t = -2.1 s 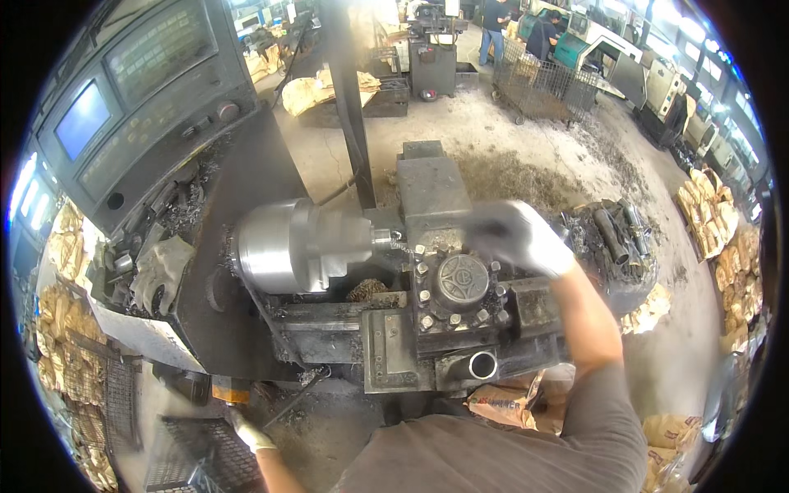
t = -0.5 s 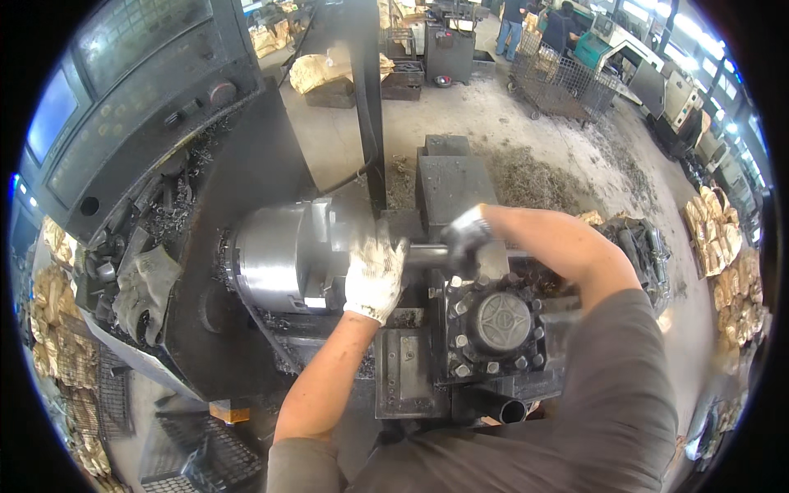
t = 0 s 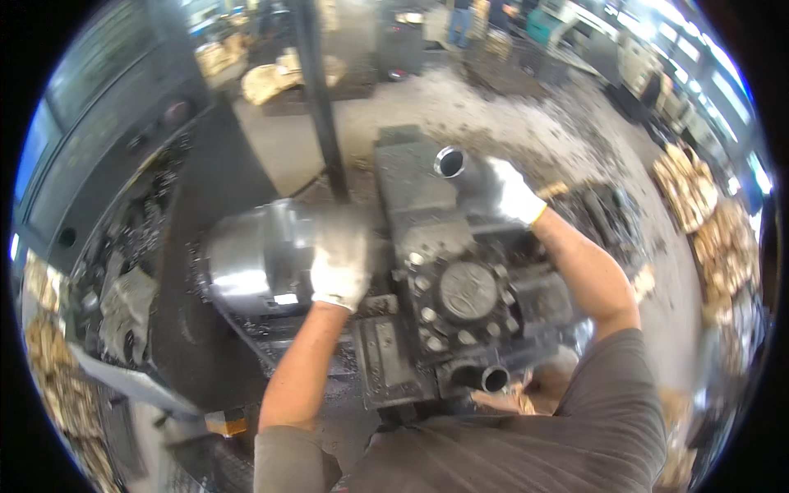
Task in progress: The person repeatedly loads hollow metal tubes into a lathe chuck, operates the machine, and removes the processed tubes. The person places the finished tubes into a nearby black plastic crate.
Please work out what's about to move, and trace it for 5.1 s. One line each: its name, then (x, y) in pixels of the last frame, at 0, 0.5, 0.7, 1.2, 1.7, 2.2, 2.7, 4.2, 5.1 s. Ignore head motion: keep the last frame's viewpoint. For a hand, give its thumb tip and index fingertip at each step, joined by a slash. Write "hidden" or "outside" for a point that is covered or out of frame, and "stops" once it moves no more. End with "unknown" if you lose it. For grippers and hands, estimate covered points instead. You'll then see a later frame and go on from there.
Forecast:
hollow metal tube: (469, 176) (573, 384) hidden hidden hidden hidden hidden hidden hidden
hollow metal tube: (481, 377) (481, 377) (481, 377) (429, 259) (392, 238) (372, 240) (370, 253) hidden hidden
left hand: (362, 261)/(359, 229) (281, 282)/(250, 247) (276, 272)/(256, 224) (309, 332)/(307, 315) (232, 431)/(242, 419) (227, 425)/(234, 423) (203, 374)/(180, 365) outside outside
right hand: (465, 208)/(466, 178) (581, 365)/(591, 357) (547, 358)/(552, 324) (486, 262)/(477, 234) (424, 247)/(421, 236) (373, 233)/(364, 217) (513, 355)/(496, 348) (314, 467)/(314, 465) outside

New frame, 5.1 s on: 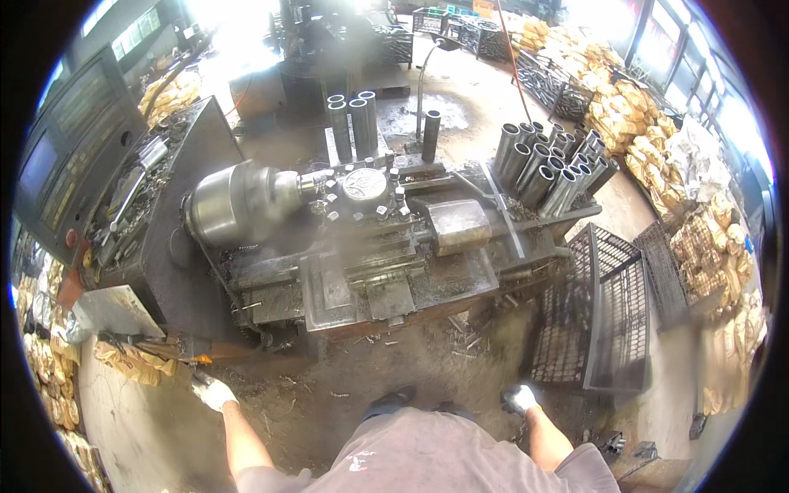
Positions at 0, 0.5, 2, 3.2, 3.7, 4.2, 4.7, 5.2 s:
hollow metal tube: (308, 184) (308, 184) (308, 184) (308, 184) (308, 184) (308, 184) (308, 184) (325, 177)
hollow metal tube: hidden hidden hidden (625, 287) (526, 299) (310, 266) (323, 261) (323, 261)
hollow metal tube: hidden hidden hidden (616, 320) (561, 325) (399, 285) (398, 270) (398, 270)
left hand: (196, 370)/(193, 374) (235, 348)/(243, 343) (593, 280)/(596, 278) (600, 288)/(600, 280) (523, 324)/(515, 309) (333, 277)/(323, 266) (288, 272)/(280, 242) (320, 191)/(323, 172)
right hand: (502, 396)/(500, 399) (508, 385)/(509, 392) (551, 299)/(556, 307) (611, 320)/(612, 314) (545, 339)/(544, 315) (385, 303)/(385, 276) (413, 214)/(400, 197) (339, 197)/(331, 195)

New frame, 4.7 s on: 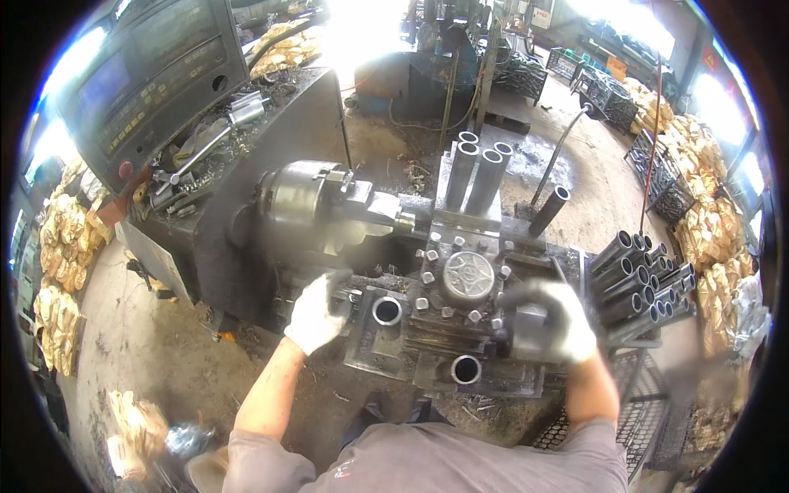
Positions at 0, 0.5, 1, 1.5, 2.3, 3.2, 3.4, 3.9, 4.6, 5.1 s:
hollow metal tube: (406, 223) (421, 211) (473, 223) (483, 221) hidden hidden hidden (470, 239) (538, 196) (531, 355)
hollow metal tube: (387, 320) (387, 320) (387, 320) (383, 322) (412, 217) (446, 227) (434, 226) (409, 226) stops
left hand: (345, 305)/(349, 272) (411, 225)/(420, 205) (402, 228)/(408, 207) (400, 338)/(387, 301) (389, 228)/(385, 204) (273, 356)/(276, 359) (234, 362)/(240, 364) (211, 346)/(219, 356) (167, 260)/(156, 251) (171, 157)/(156, 140)
right hand: (502, 321)/(498, 298) (428, 238)/(419, 230) (475, 250)/(467, 236) (481, 226)/(484, 214) (446, 226)/(451, 205) (480, 246)/(474, 225) (449, 242)/(447, 228) (411, 219)/(397, 206) (526, 204)/(541, 195) (516, 368)/(534, 302)

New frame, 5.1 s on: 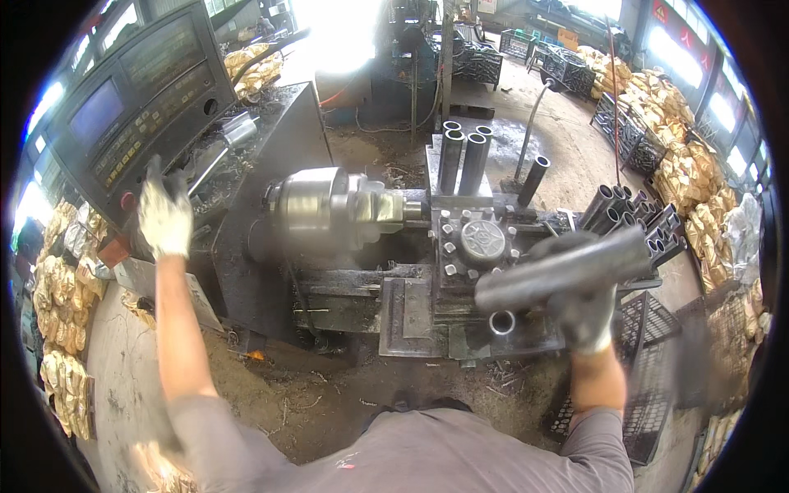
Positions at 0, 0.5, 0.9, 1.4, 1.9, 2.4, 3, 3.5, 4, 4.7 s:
hollow metal tube: (563, 270) (426, 394) (347, 477) outside hidden outside hidden hidden hidden hidden
left hand: (179, 179)/(159, 164) (431, 419)/(413, 397) outside outside outside unknown
right hand: (552, 293)/(550, 240) (428, 425)/(414, 418) (365, 489)/(351, 468) outside unknown

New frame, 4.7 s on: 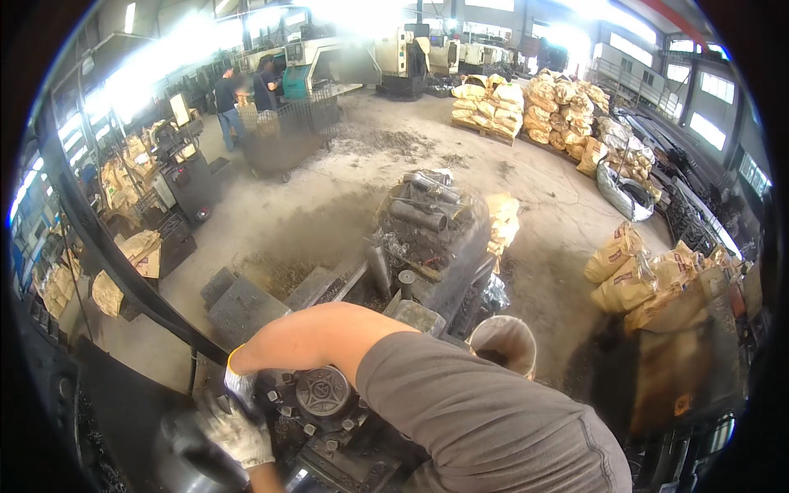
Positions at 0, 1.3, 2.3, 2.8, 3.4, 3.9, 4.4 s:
hollow metal tube: (412, 432) (412, 432) (270, 356) (265, 380) (244, 410) (244, 410) hidden
left hand: (249, 410)/(227, 396) (239, 406)/(219, 395) outside outside outside unknown
right hand: (257, 411)/(254, 400) (506, 344)/(512, 338) (301, 334)/(296, 327) (288, 374)/(275, 368) (274, 376)/(244, 357) (422, 388)/(398, 389) (408, 474)/(386, 486)

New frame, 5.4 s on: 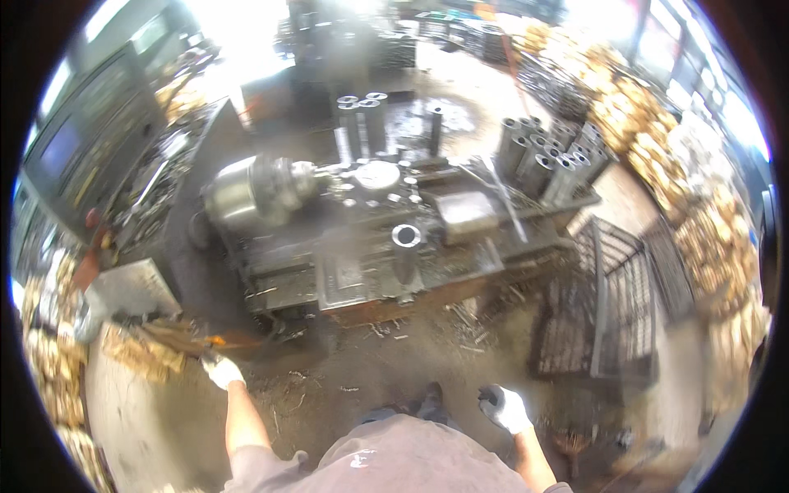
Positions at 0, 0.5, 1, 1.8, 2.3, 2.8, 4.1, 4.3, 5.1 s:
hollow metal tube: (323, 180) (323, 180) (323, 180) (323, 180) (323, 180) (351, 173) hidden hidden (386, 181)
hollow metal tube: (406, 253) (406, 253) (406, 253) (406, 253) (406, 253) (406, 253) (362, 162) (358, 182) (337, 187)
left hand: (208, 346)/(208, 347) (217, 343)/(216, 345) (242, 356)/(253, 353) (310, 392)/(314, 393) (301, 333)/(296, 328) (333, 177)/(331, 161) (305, 261)/(304, 254) (245, 326)/(256, 328) (209, 368)/(217, 370)
right hand: (484, 402)/(485, 392) (475, 269)/(465, 263) (372, 197)/(357, 181) (333, 108)/(329, 88) (367, 180)/(356, 177) (388, 179)/(383, 175) (390, 162)/(396, 152) (383, 181)/(387, 171) (369, 182)/(358, 170)

